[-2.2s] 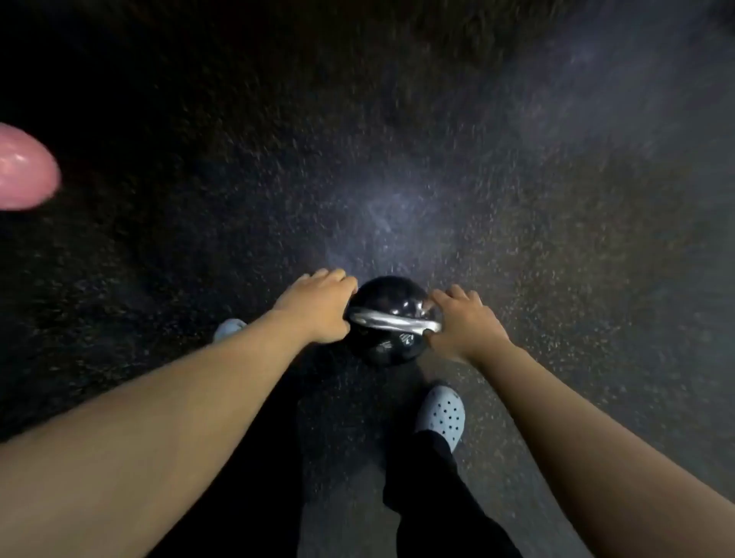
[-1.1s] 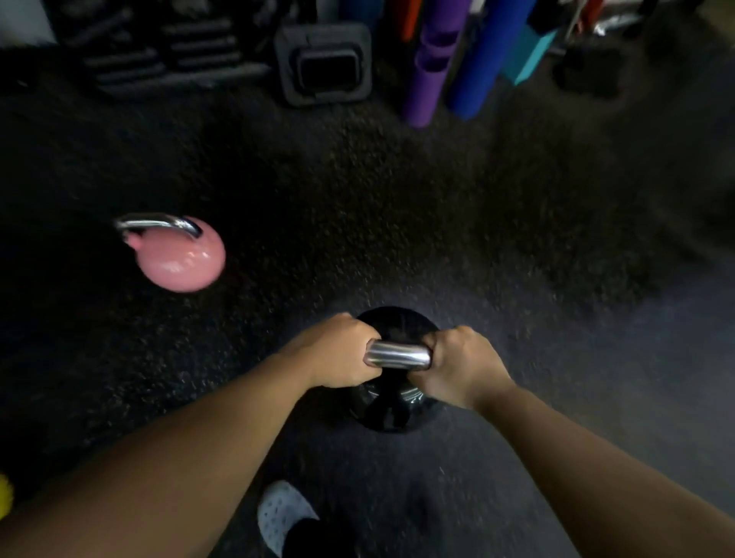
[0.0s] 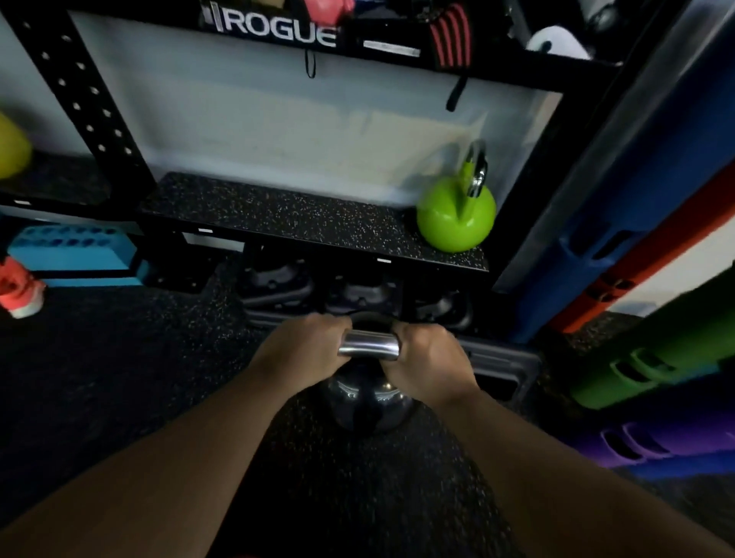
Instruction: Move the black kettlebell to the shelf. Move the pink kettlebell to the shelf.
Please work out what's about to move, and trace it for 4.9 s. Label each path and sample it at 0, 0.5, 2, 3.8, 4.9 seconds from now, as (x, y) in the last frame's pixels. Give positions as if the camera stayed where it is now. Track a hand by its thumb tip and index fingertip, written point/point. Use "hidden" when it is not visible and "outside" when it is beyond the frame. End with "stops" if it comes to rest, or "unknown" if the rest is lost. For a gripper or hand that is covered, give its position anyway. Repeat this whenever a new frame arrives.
black kettlebell: (369, 380) (363, 231) (364, 194) stops
pink kettlebell: hidden hidden hidden outside (224, 211)
left hand: (350, 350)/(343, 346) (347, 195)/(350, 186) (321, 175)/(325, 143) outside (187, 163)/(190, 152)
right hand: (390, 354)/(390, 348) (385, 197)/(383, 187) (346, 154)/(342, 130) outside (205, 162)/(211, 153)

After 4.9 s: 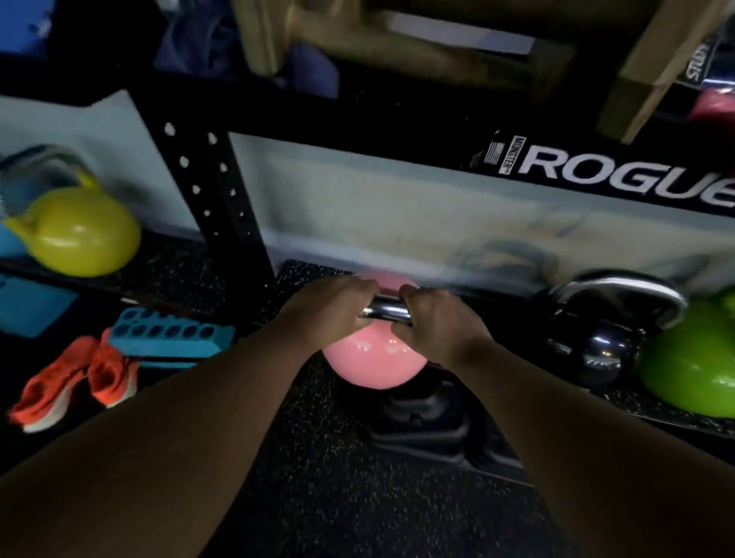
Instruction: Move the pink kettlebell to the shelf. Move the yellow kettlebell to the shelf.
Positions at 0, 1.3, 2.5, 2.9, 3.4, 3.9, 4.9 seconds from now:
pink kettlebell: (376, 339) (380, 298) hidden hidden hidden hidden (376, 284)
yellow kettlebell: outside outside outside outside outside outside (86, 321)
left hand: (366, 316)/(371, 298) (367, 240)/(365, 232) outside unknown
right hand: (397, 319)/(399, 300) (391, 245)/(400, 237) outside unknown

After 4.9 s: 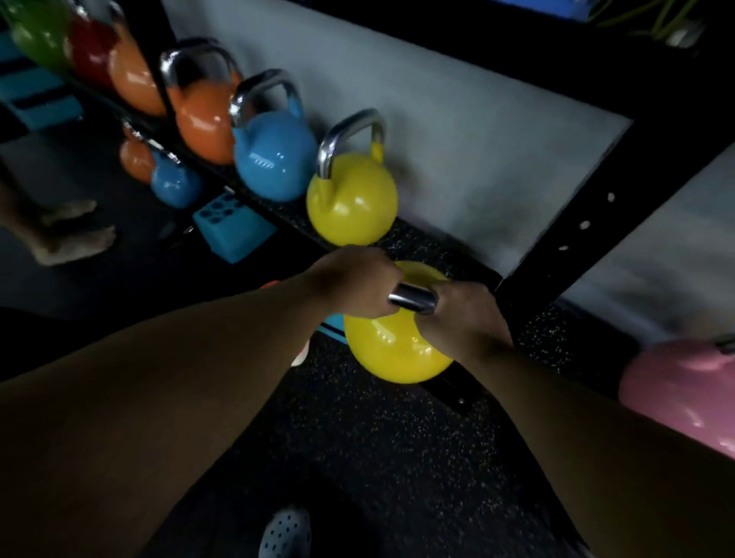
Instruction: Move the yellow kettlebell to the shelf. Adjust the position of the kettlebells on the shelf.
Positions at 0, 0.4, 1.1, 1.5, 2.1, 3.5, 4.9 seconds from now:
yellow kettlebell: (400, 326) (432, 262) (438, 255) stops
left hand: (393, 305)/(384, 293) (430, 218)/(432, 207) (448, 197)/(447, 189) (440, 204)/(457, 173) (660, 339)/(664, 321) outside outside
right hand: (424, 312)/(428, 310) (462, 230)/(462, 221) (480, 205)/(477, 199) (464, 218)/(490, 180) outside outside outside

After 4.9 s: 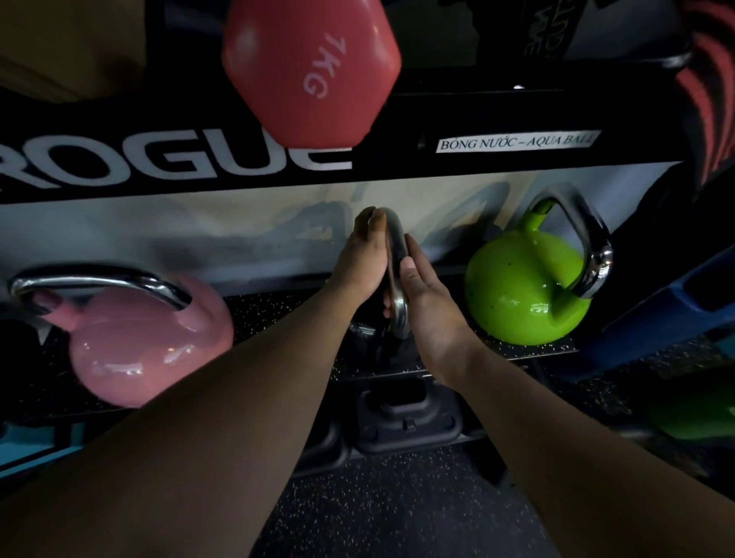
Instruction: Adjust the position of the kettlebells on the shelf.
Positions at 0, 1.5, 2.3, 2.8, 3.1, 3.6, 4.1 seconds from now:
black kettlebell: (382, 313) (413, 298) stops
pink kettlebell: (147, 339) (163, 343) (116, 344) (118, 344) (115, 342) (116, 327) (116, 327)
left hand: (377, 212)/(378, 211) (37, 253)/(45, 266) (26, 221)/(95, 244) (36, 228)/(88, 231) (35, 226)/(83, 234) outside outside
right hand: (404, 258)/(404, 233) (61, 273)/(108, 257) (28, 266)/(49, 251) (20, 276)/(50, 253) (15, 275)/(54, 252) outside outside

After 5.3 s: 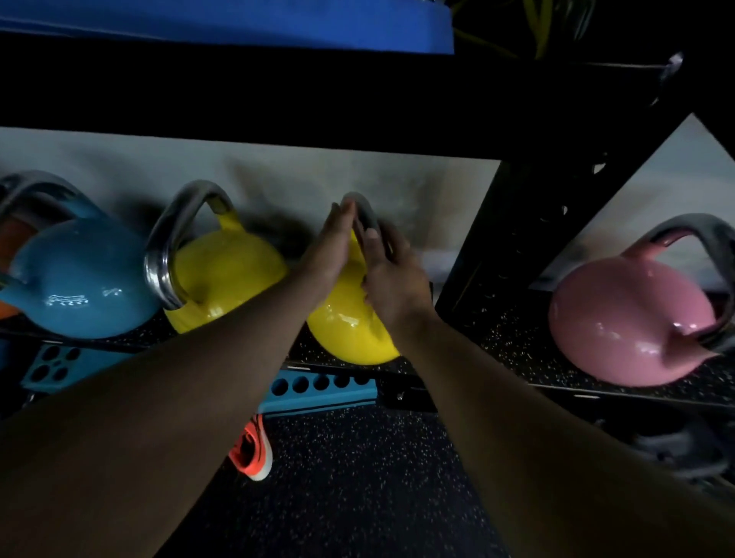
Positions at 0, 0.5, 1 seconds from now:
left hand: (349, 204)/(358, 214) (349, 190)/(358, 197) (349, 198)/(365, 209)
right hand: (368, 232)/(368, 224) (363, 225)/(365, 209) (355, 227)/(360, 208)

